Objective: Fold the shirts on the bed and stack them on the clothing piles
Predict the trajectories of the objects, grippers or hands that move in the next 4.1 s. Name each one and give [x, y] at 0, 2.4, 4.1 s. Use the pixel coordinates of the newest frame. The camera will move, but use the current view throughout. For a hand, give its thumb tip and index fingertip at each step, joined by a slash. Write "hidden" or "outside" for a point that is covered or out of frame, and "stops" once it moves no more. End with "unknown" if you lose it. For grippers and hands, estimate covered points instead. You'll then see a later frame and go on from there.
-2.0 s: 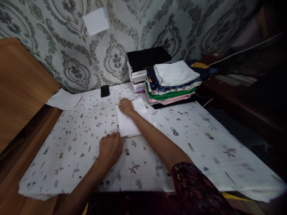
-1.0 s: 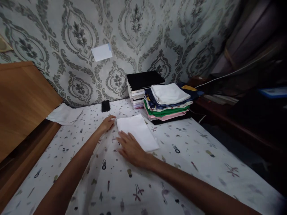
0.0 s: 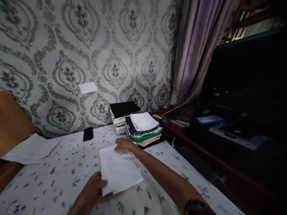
plain white folded shirt: [119, 169] hidden [121, 110]
white T-shirt with plaid letters: [31, 149] [35, 144] outside
left hand: [107, 179]/[105, 175] [45, 152]/[46, 149] outside

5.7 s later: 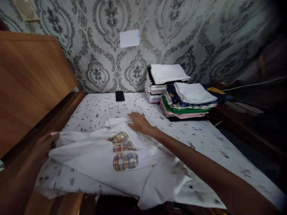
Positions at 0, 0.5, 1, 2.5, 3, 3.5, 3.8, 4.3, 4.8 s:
white T-shirt with plaid letters: [119, 156] [119, 130] [121, 128] hidden [120, 133] [119, 131] stops
right hand: [132, 125]/[129, 118] [145, 93]/[143, 94] [150, 112]/[150, 107] unknown

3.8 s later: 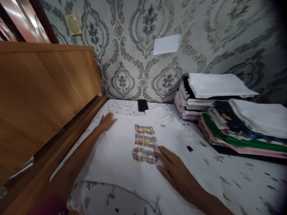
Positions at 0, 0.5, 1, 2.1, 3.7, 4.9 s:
left hand: [116, 119]/[114, 115] [90, 147]/[86, 149] [91, 145]/[92, 138] [187, 131]/[185, 124] [162, 171]/[163, 152] [111, 115]/[110, 115]
right hand: [158, 166]/[153, 153] [160, 169]/[155, 156] [161, 169]/[156, 157] outside/[187, 199] [170, 168]/[164, 153] [163, 107]/[164, 107]

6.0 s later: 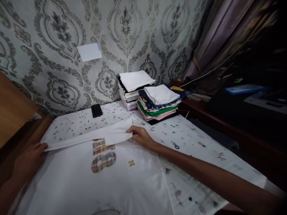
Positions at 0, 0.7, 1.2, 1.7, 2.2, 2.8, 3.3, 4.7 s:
left hand: [42, 152]/[49, 150] [114, 147]/[118, 139] [121, 144]/[123, 144] [74, 143]/[73, 135] [41, 157]/[46, 157] [67, 142]/[71, 138] [66, 145]/[61, 139] [83, 208]/[92, 180]
right hand: [128, 136]/[128, 135] [135, 122]/[130, 121] [135, 121]/[132, 118] [120, 128]/[121, 121] [116, 148]/[116, 144] [106, 134]/[105, 134] [105, 135]/[105, 127] [156, 159]/[148, 150]

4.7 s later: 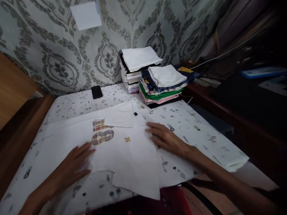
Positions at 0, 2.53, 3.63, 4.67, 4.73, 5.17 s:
white T-shirt with plaid letters: [100, 139] [98, 130] stops
left hand: [86, 167]/[93, 149] [86, 132]/[85, 128] [122, 114]/[121, 111] [86, 124]/[87, 126] [75, 131]/[76, 133] [47, 148]/[46, 149]
right hand: [150, 137]/[144, 129] [159, 126]/[155, 124] [157, 130]/[155, 127] [128, 116]/[125, 115] [124, 115]/[121, 113] [119, 113]/[119, 113]

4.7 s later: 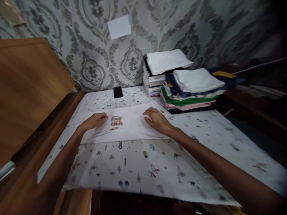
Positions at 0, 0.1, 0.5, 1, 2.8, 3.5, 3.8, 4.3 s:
white T-shirt with plaid letters: [117, 124] [117, 124] [116, 125] [117, 123] [120, 123] [128, 120] [125, 120] [125, 121]
left hand: [107, 118]/[107, 120] [98, 122]/[98, 124] [77, 130]/[76, 131] [84, 128]/[86, 123] [88, 112]/[89, 111] [110, 141]/[110, 132] [105, 137]/[110, 137] [117, 132]/[120, 134]
right hand: [146, 117]/[143, 116] [143, 115]/[139, 114] [137, 113]/[137, 114] [135, 114]/[133, 111] [118, 113]/[113, 118] [111, 118]/[111, 117] [109, 120]/[109, 114] [117, 119]/[116, 113]

